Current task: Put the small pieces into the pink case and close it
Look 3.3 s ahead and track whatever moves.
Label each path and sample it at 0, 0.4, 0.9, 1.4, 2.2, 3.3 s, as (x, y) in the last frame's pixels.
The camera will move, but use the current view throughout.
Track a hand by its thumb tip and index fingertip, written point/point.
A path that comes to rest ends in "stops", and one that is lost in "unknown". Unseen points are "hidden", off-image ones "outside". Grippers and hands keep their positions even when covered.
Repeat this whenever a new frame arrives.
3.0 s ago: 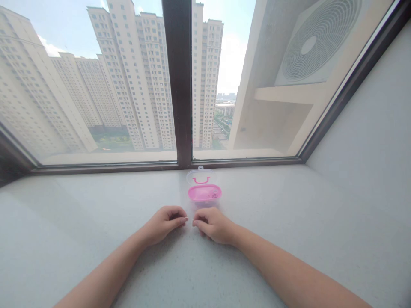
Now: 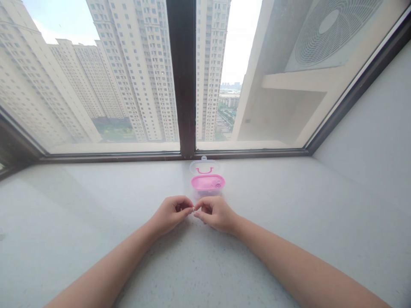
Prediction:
small metallic piece: (194, 209) (195, 210) (210, 183) (218, 177) hidden hidden
left hand: (194, 209)/(193, 212) (194, 211)/(194, 214) (194, 213)/(196, 211) (195, 216)/(196, 215) (195, 217)/(197, 217) (186, 195)/(185, 198)
right hand: (195, 215)/(195, 213) (198, 212)/(198, 213) (212, 185)/(213, 186) (221, 179)/(220, 180) (218, 178)/(213, 182) (225, 172)/(223, 168)

